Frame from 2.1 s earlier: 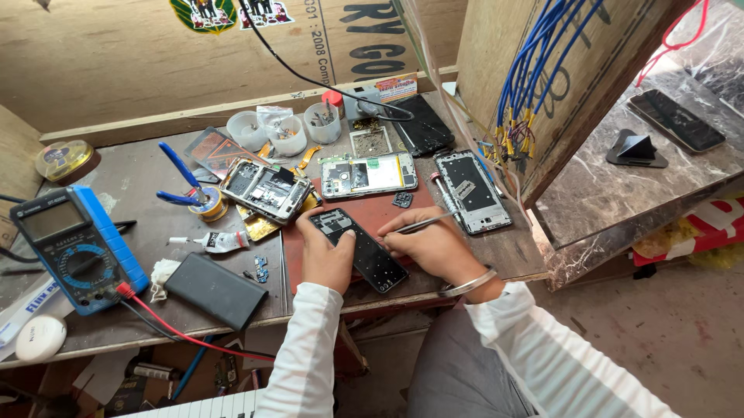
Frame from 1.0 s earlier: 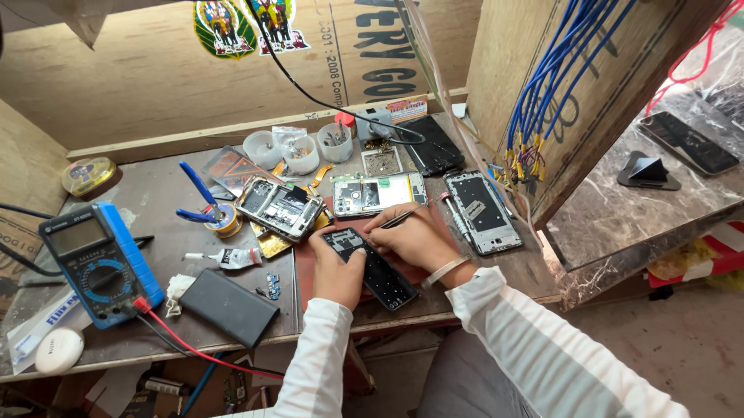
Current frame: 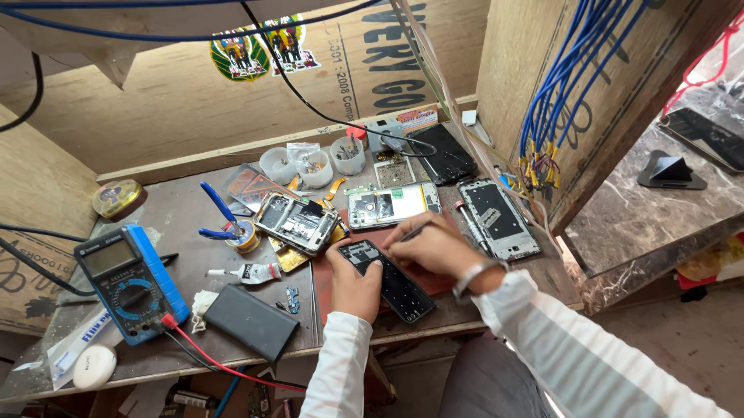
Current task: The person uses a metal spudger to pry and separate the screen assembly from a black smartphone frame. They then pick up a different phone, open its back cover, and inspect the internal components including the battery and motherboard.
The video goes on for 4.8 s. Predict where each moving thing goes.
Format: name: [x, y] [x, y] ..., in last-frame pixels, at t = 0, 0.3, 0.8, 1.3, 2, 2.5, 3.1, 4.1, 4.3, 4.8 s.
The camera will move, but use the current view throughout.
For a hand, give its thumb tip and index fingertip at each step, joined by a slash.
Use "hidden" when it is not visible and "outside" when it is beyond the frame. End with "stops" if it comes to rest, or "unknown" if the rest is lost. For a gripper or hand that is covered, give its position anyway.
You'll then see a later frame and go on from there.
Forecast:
black smartphone frame: [387, 281] [384, 278] [373, 280] [367, 277] [389, 276] [402, 294] [411, 306] [406, 310] [406, 309] [396, 304]
thin metal spudger: [413, 232] [387, 224] [470, 280] [465, 287] [483, 284] [474, 293] [467, 299] [473, 294] [480, 299] [493, 294]
left hand: [376, 262]/[349, 244] [373, 259]/[345, 241] [363, 263]/[339, 240] [356, 262]/[329, 240] [374, 254]/[355, 228] [393, 270]/[381, 236] [407, 283]/[397, 243] [404, 284]/[401, 245] [402, 283]/[400, 244] [395, 280]/[398, 238]
right hand: [391, 251]/[388, 250] [364, 235]/[365, 231] [431, 255]/[418, 251] [416, 282]/[431, 280] [430, 266]/[446, 262] [432, 249]/[446, 261] [428, 259]/[443, 264] [440, 255]/[455, 252] [429, 269]/[451, 266] [461, 246]/[459, 251]

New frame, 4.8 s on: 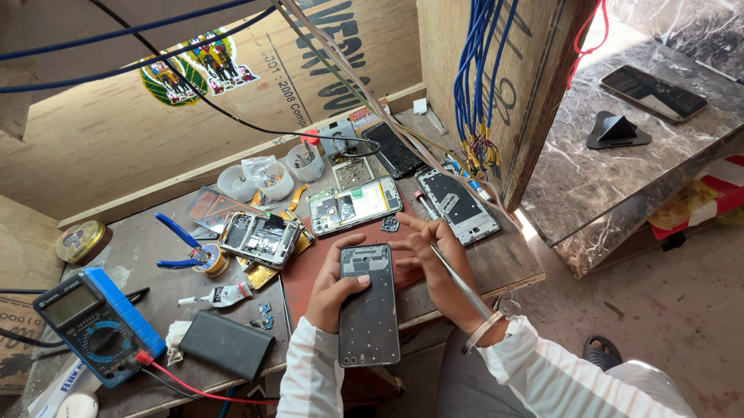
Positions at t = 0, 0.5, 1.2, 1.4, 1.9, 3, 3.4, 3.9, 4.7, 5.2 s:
black smartphone frame: [369, 303] [384, 300] [389, 299] [390, 300] [371, 301] [367, 291] [377, 256] [353, 280] [338, 289] [335, 296]
thin metal spudger: [457, 279] [443, 268] [441, 270] [439, 273] [456, 255] [442, 295] [453, 287] [436, 297] [447, 268] [435, 273]
left hand: [363, 280]/[362, 237] [377, 277]/[370, 241] [383, 279]/[371, 241] [383, 280]/[374, 240] [363, 279]/[363, 236] [352, 247]/[362, 235] [389, 289]/[331, 248] [388, 293]/[339, 254] [371, 295]/[330, 261] [361, 296]/[328, 267]
right hand: [418, 237]/[421, 241] [408, 253]/[403, 251] [403, 254]/[407, 257] [401, 253]/[406, 255] [421, 246]/[420, 238] [404, 275]/[412, 276] [424, 262]/[426, 267] [393, 294]/[410, 284] [407, 269]/[404, 269] [398, 275]/[404, 277]

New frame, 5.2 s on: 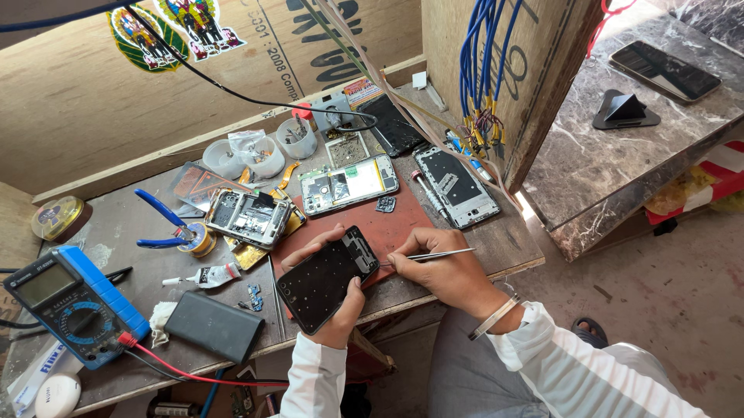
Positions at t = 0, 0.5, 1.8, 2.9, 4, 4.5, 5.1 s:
thin metal spudger: [431, 255] [427, 262] [420, 239] [406, 276] [450, 274] [439, 264] [440, 269]
right hand: [393, 258]/[399, 259] [392, 261]/[400, 264] [375, 248]/[376, 247] [374, 246]/[389, 246] [404, 263]/[400, 258] [400, 267]/[408, 266] [400, 267]/[403, 268]

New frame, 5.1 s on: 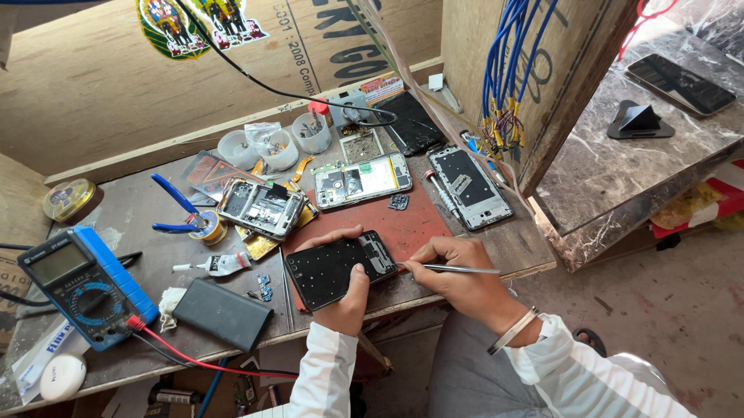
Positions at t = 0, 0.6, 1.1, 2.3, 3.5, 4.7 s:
black smartphone frame: [339, 269] [339, 269] [340, 263] [325, 263] [331, 271] [351, 253]
thin metal spudger: [451, 268] [443, 258] [434, 235] [460, 244] [451, 273] [472, 273]
left hand: [358, 268]/[333, 239] [359, 265]/[332, 238] [356, 262]/[332, 237] [334, 268]/[315, 234] [335, 268]/[334, 236] [339, 241]/[332, 232]
right hand: [411, 265]/[414, 266] [403, 257]/[407, 261] [395, 249]/[404, 255] [420, 226]/[408, 220] [393, 256]/[416, 251] [433, 249]/[424, 242]

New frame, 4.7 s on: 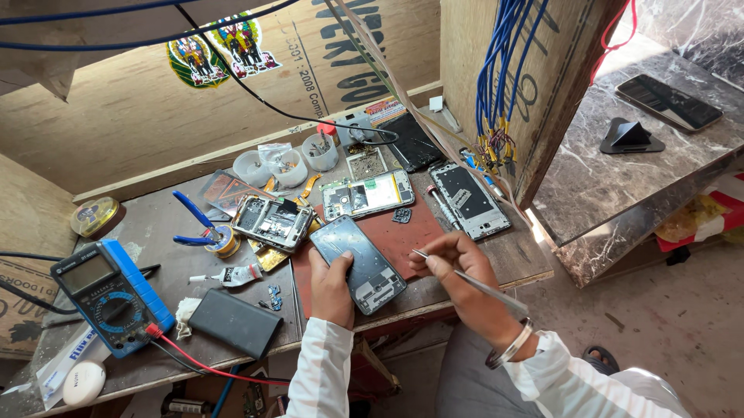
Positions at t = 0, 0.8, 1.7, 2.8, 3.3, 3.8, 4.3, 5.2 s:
black smartphone frame: [357, 265] [357, 265] [373, 271] [362, 272] [373, 278] [378, 285] [377, 249] [364, 260]
thin metal spudger: [472, 281] [465, 287] [456, 271] [459, 262] [433, 273] [446, 256] [458, 248] [457, 255]
left hand: [345, 254]/[339, 245] [346, 256]/[324, 239] [363, 259]/[353, 250] [351, 259]/[349, 239] [363, 267]/[357, 239] [369, 270]/[369, 242] [306, 261]/[343, 230] [355, 280]/[334, 230]
right hand: [434, 258]/[426, 253] [420, 282]/[421, 279] [410, 278]/[414, 277] [443, 226]/[412, 230] [389, 250]/[408, 246] [410, 235]/[421, 229] [417, 233]/[435, 222] [413, 231]/[429, 236]

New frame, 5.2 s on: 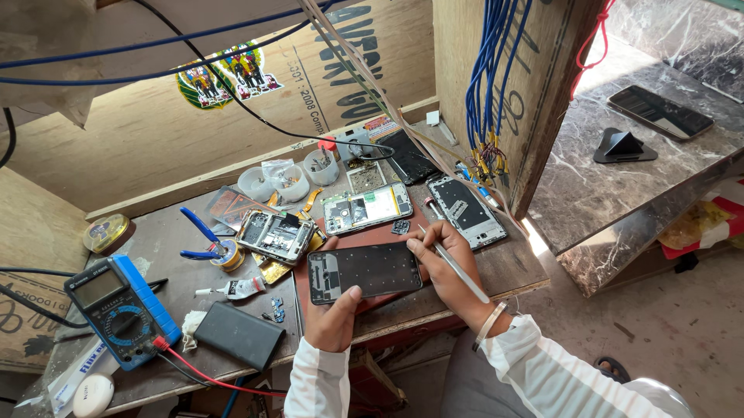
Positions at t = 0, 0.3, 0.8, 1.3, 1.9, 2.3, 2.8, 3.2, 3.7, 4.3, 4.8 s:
black smartphone frame: [364, 272] [358, 278] [359, 287] [362, 300] [360, 313] [359, 303] [354, 289] [350, 284] [349, 284] [357, 281] [358, 281]
thin metal spudger: [455, 265] [456, 265] [443, 283] [421, 277] [386, 270] [439, 272] [468, 275] [460, 275] [461, 277] [457, 280] [453, 272]
left hand: [355, 292]/[335, 243] [325, 296]/[339, 248] [320, 280]/[349, 250] [332, 279]/[349, 244] [331, 285]/[343, 235] [326, 280]/[332, 237] [332, 281]/[326, 238] [328, 282]/[318, 241] [328, 284]/[311, 243] [342, 284]/[316, 246] [345, 286]/[317, 250]
right hand: [411, 242]/[427, 247] [408, 244]/[424, 247] [386, 266]/[410, 267] [367, 273]/[383, 266] [368, 241]/[371, 234] [397, 252]/[412, 240] [436, 252]/[425, 244] [422, 268]/[419, 261] [418, 271]/[422, 267] [415, 268]/[421, 268] [412, 264]/[418, 265]

